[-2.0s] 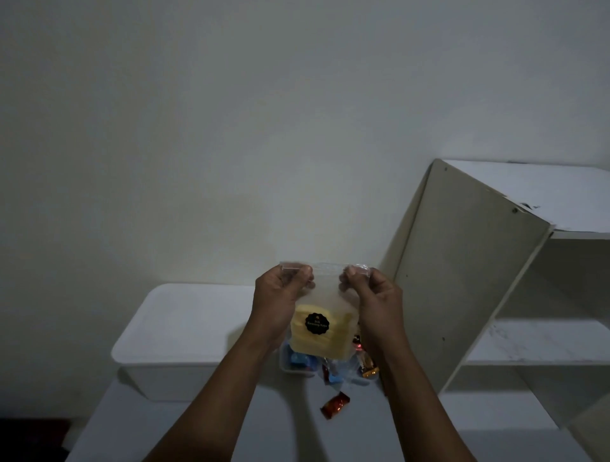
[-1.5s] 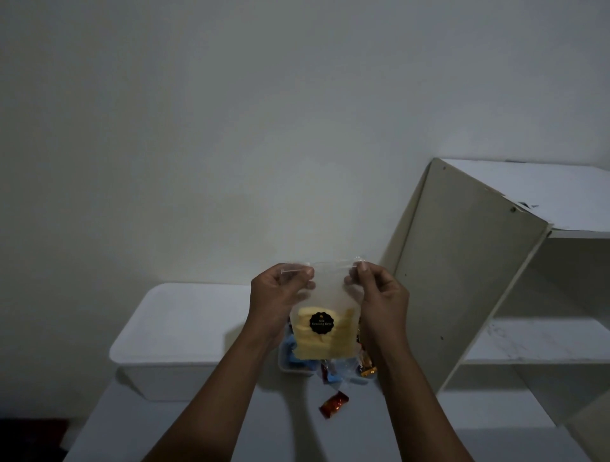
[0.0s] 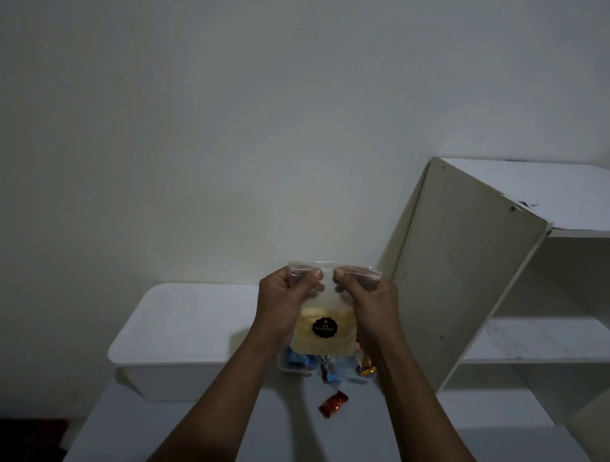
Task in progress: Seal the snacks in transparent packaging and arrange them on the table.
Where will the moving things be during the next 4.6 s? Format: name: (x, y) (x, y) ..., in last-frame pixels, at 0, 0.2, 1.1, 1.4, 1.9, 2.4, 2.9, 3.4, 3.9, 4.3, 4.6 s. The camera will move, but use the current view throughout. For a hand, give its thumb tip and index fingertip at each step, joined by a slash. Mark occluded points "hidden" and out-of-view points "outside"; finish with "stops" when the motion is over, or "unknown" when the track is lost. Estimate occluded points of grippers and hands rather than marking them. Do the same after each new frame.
clear zip bag of yellow snack sticks: (327, 314) (324, 315) (327, 313) (324, 319) (321, 321) (324, 320) (318, 352) (319, 355) (314, 350) (315, 343) (306, 347)
left hand: (320, 274)/(320, 272) (315, 269)/(316, 269) (314, 264)/(316, 268) (324, 278)/(325, 279) (316, 275)/(316, 275) (308, 270)/(310, 274) (309, 300)/(310, 301) (319, 325)/(321, 321) (321, 331)/(323, 323) (320, 332)/(320, 318) (314, 325)/(312, 316)
right hand: (337, 270)/(336, 269) (337, 272)/(336, 272) (342, 268)/(339, 269) (335, 274)/(330, 278) (355, 269)/(341, 274) (365, 275)/(349, 275) (327, 320)/(321, 322) (327, 325)/(319, 327) (328, 322)/(323, 321) (323, 336)/(316, 328) (314, 343)/(310, 330)

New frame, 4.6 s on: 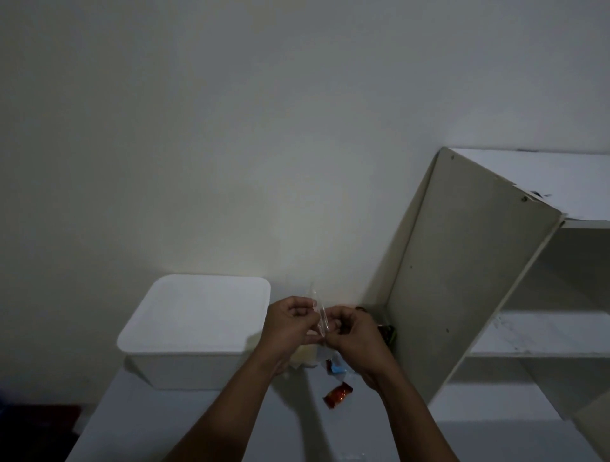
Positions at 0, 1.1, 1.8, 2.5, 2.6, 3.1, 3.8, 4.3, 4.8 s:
clear zip bag of yellow snack sticks: (311, 338) (288, 445) outside outside outside outside stops
clear zip bag of dark snacks: hidden (331, 338) (331, 338) (331, 338) (331, 338) (331, 338) (329, 332) (327, 328) (333, 321)
left hand: (319, 317)/(317, 307) (278, 416)/(278, 393) outside outside outside/(278, 461) (334, 368)/(320, 354) (344, 361)/(347, 348) (335, 338)/(342, 338) (325, 292)/(316, 281)
right hand: (319, 335)/(315, 321) (321, 389)/(319, 387) outside outside outside (346, 369)/(354, 366) (351, 357)/(346, 355) (345, 332)/(340, 333) (341, 295)/(338, 293)

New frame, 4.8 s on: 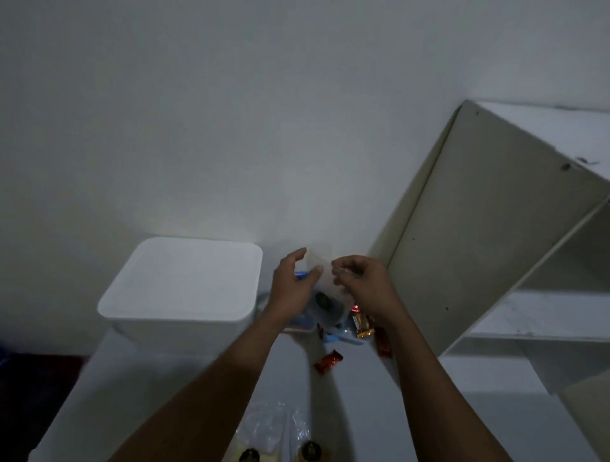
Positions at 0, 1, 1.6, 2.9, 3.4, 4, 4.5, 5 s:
clear zip bag of dark snacks: (325, 295) (324, 258) (321, 254) (327, 259) (327, 259) (321, 259) (323, 256) (319, 259)
left hand: (317, 265)/(309, 252) (314, 188)/(319, 189) (318, 191)/(321, 192) (313, 193)/(321, 200) (323, 200)/(327, 204) (318, 198)/(322, 201) (303, 187)/(308, 198) (315, 197)/(315, 200)
right hand: (334, 269)/(332, 267) (374, 187)/(358, 194) (362, 186)/(347, 195) (349, 193)/(344, 205) (343, 197)/(340, 201) (339, 197)/(333, 200) (364, 186)/(340, 197) (363, 192)/(342, 195)

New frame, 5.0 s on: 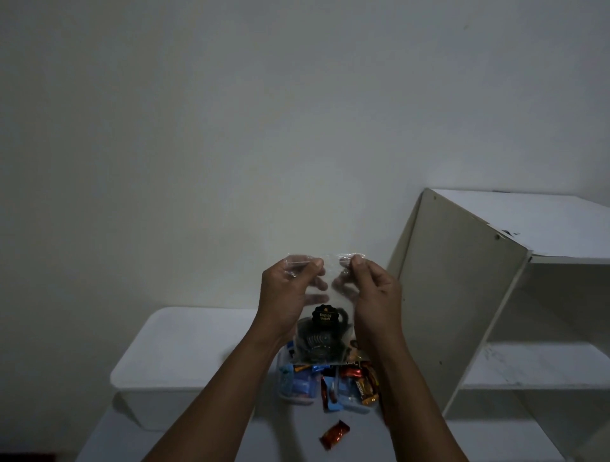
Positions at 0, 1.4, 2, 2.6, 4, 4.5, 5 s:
clear zip bag of dark snacks: (324, 313) (320, 319) (320, 321) (321, 319) (321, 334) stops
left hand: (319, 262)/(319, 264) (309, 267)/(315, 270) (322, 273)/(326, 275) (311, 264)/(323, 271) (325, 302)/(330, 302) (325, 305)/(327, 302) (322, 309)/(322, 304)
right hand: (356, 257)/(340, 260) (334, 267)/(332, 273) (330, 271)/(324, 273) (355, 267)/(331, 269) (333, 288)/(325, 302) (331, 297)/(326, 300) (321, 313)/(323, 310)

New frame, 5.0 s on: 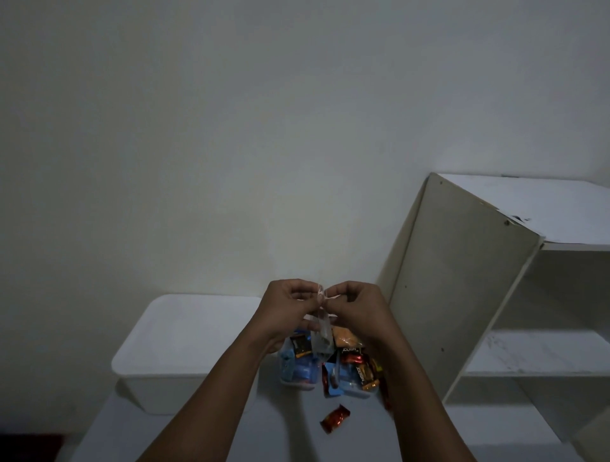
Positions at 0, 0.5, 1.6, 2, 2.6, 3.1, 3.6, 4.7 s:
clear zip bag of dark snacks: (320, 326) (316, 326) (317, 332) (349, 388) outside outside outside outside
left hand: (323, 298)/(324, 293) (321, 307)/(321, 289) (310, 293)/(309, 288) (331, 376)/(332, 364) outside outside (370, 409)/(355, 392) (353, 323)/(354, 318)
right hand: (322, 302)/(324, 299) (327, 313)/(322, 299) (343, 298)/(331, 302) (374, 328)/(358, 339) outside outside (383, 383)/(381, 376) (373, 315)/(366, 320)

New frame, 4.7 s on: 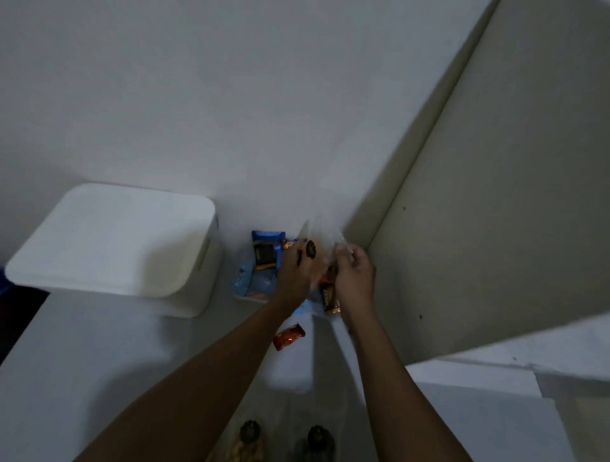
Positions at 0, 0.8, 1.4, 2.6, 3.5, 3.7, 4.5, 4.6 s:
clear zip bag of orange chips: (317, 251) (246, 256) (220, 248) (222, 247) (215, 262) (209, 266) (225, 255) (224, 254)
left hand: (314, 250)/(318, 242) (201, 204)/(209, 206) (159, 180)/(160, 208) (123, 174)/(136, 188) (127, 201)/(155, 215) (121, 213)/(153, 216) (137, 176)/(154, 191) (136, 175)/(153, 190)
right hand: (341, 245)/(331, 250) (260, 204)/(243, 219) (210, 195)/(202, 206) (178, 185)/(178, 194) (160, 198)/(160, 204) (154, 202)/(148, 218) (243, 206)/(207, 203) (235, 205)/(207, 203)

